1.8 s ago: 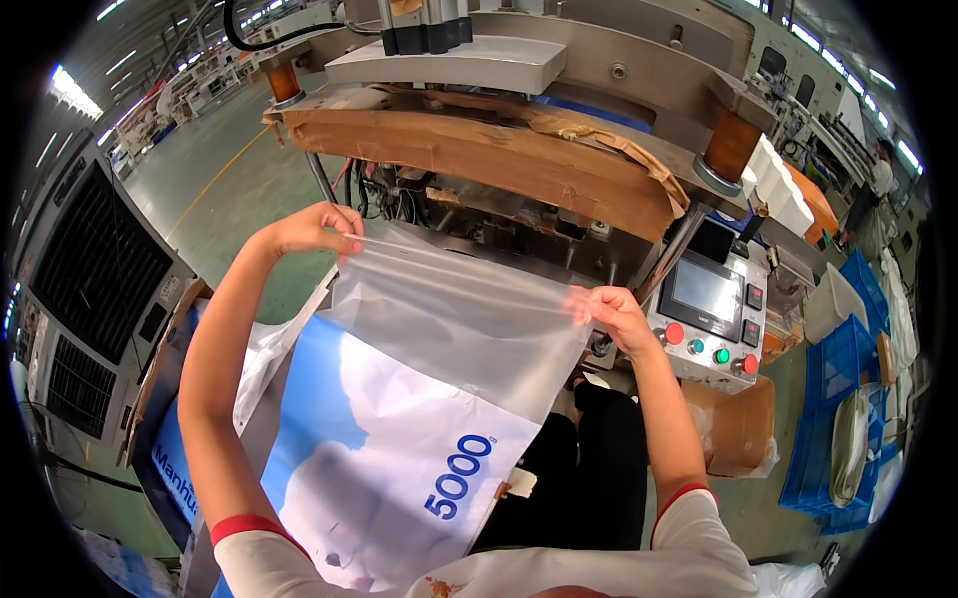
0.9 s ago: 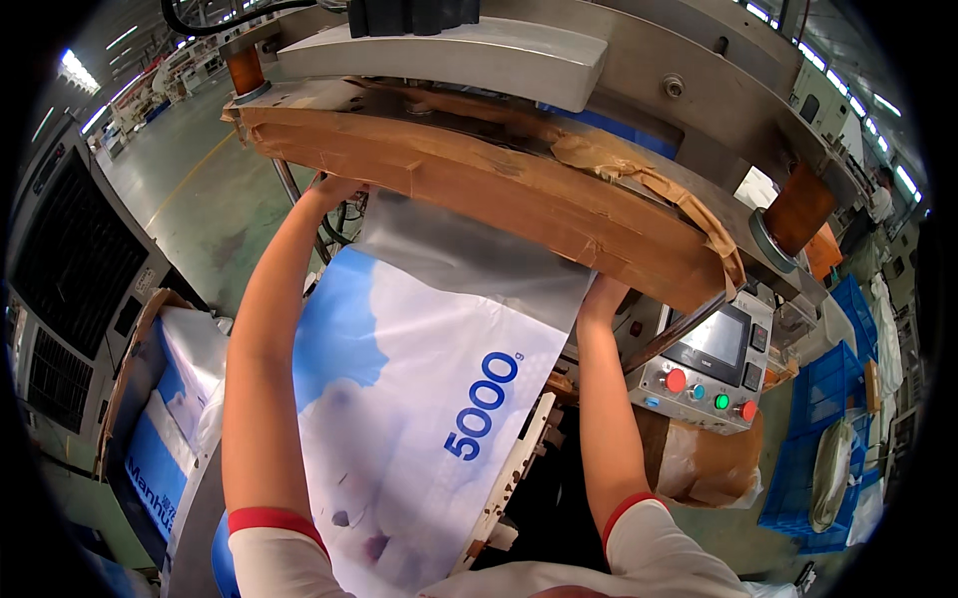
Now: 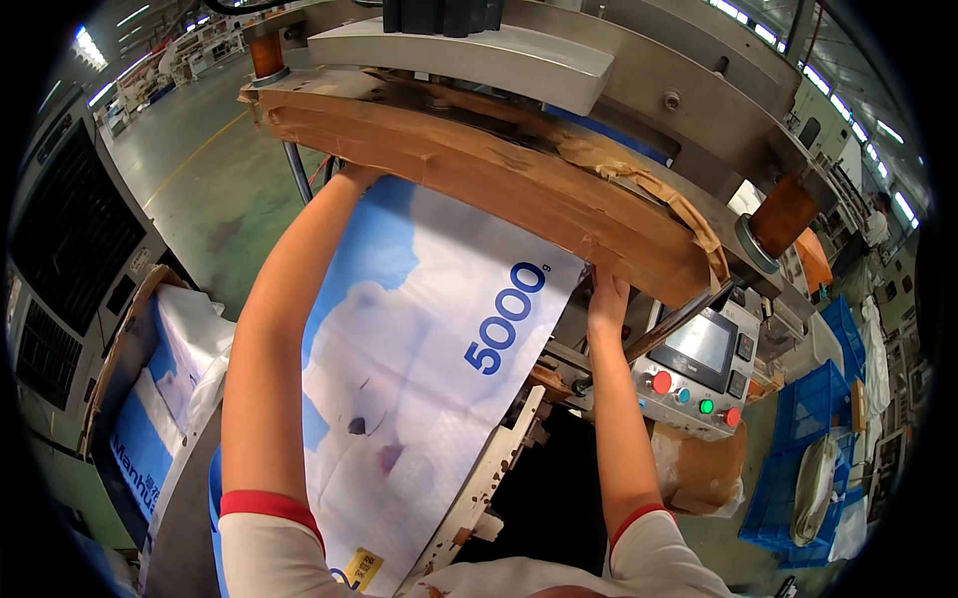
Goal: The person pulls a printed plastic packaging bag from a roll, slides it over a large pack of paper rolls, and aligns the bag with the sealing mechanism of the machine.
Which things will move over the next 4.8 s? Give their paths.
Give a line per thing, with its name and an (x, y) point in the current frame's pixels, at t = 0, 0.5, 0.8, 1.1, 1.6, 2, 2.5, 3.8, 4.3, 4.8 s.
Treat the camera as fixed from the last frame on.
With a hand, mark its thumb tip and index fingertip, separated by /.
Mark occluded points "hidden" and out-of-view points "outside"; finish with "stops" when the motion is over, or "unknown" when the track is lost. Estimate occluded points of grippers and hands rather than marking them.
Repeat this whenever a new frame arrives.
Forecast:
blue and white printed plastic bag (pack of paper rolls): (407, 359) (394, 381) (393, 394) (387, 392) (384, 386) (382, 381) hidden hidden hidden hidden
left hand: (415, 136)/(406, 128) (444, 214)/(432, 169) (454, 366)/(443, 309) (451, 358)/(443, 304) unknown
right hand: (609, 255)/(602, 246) (581, 347)/(589, 313) (554, 433)/(563, 410) (523, 450)/(524, 436) (509, 456)/(506, 451) stops

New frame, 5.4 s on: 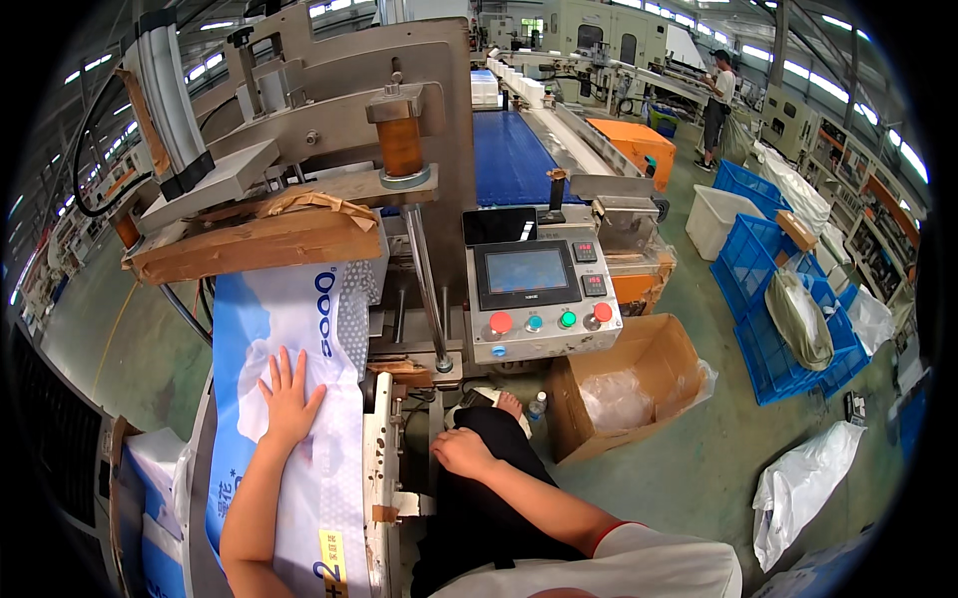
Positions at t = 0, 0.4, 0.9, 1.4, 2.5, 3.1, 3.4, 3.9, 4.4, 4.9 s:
blue and white printed plastic bag (pack of paper rolls): hidden (292, 423) hidden hidden (272, 416) (269, 408) (267, 435) (258, 442) (252, 445) (245, 453)
right hand: (437, 453)/(436, 451) (437, 452)/(436, 450) (437, 452)/(436, 451) (438, 451)/(437, 451) (411, 430)/(410, 423) (329, 448)/(344, 396) (330, 447)/(348, 396) (335, 446)/(350, 398) (338, 448)/(355, 397) (338, 388)/(356, 343)

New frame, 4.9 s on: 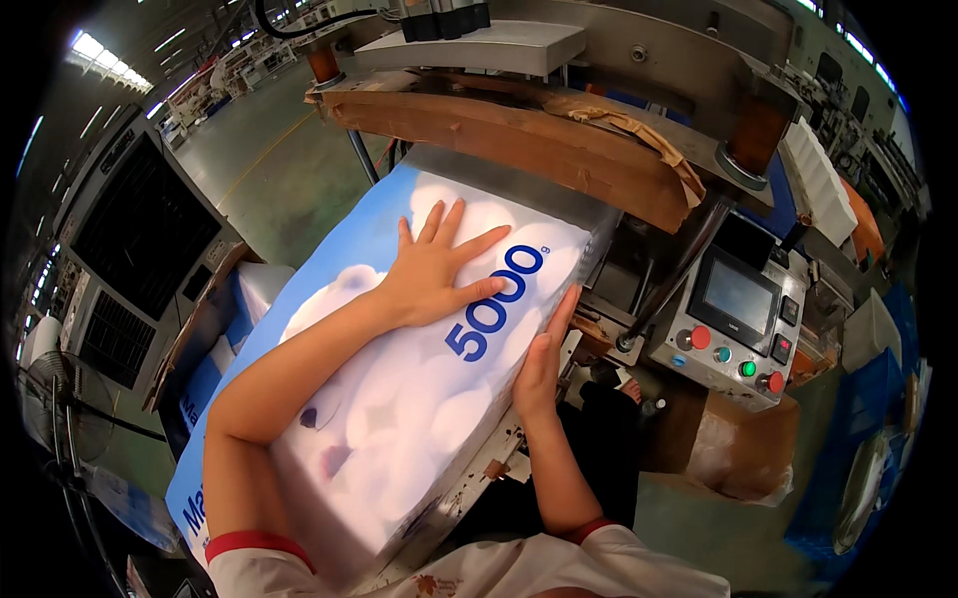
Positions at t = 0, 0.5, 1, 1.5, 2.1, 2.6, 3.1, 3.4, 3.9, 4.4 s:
blue and white printed plastic bag (pack of paper rolls): (392, 359) (373, 385) (360, 402) (359, 429) (374, 393) (379, 395) (388, 380) stops
blue and white printed plastic bag: (237, 329) (237, 329) (237, 329) (237, 329) (237, 329) (237, 329) (237, 329) (237, 329) (260, 273) (211, 202)
left hand: (495, 297)/(496, 237) (487, 330)/(492, 263) (484, 323)/(485, 251) (407, 380)/(404, 308) (407, 405)/(403, 330) (429, 354)/(425, 288) (282, 242)/(273, 230) (244, 321)/(261, 322) (244, 243)/(238, 257) (190, 183)/(200, 180)
right hand: (543, 341)/(571, 291) (521, 355)/(553, 305) (526, 331)/(543, 294) (500, 416)/(537, 360) unknown

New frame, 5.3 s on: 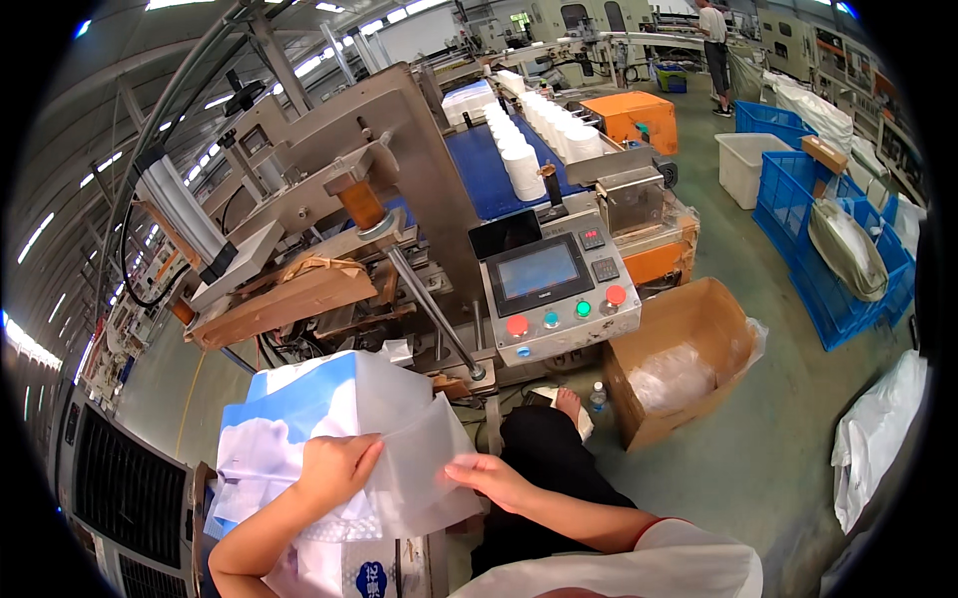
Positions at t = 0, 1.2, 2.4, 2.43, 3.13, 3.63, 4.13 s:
blue and white printed plastic bag: (329, 441) (327, 520) (341, 532) (344, 528) (396, 508) (365, 534) (342, 547)
clear plastic offcut strip: (386, 353) (386, 353) (678, 340) (690, 341) (657, 377) stops
left hand: (377, 447)/(378, 441) (372, 517)/(350, 484) (366, 529)/(340, 500) (370, 525)/(344, 495) (326, 525)/(309, 502) outside/(278, 591) (301, 542)/(274, 519)
right hand: (450, 469)/(438, 474) (433, 444)/(436, 442) (697, 349)/(687, 355) (689, 352)/(680, 358) (522, 424)/(515, 426) (446, 432)/(447, 441) (373, 447)/(383, 450)

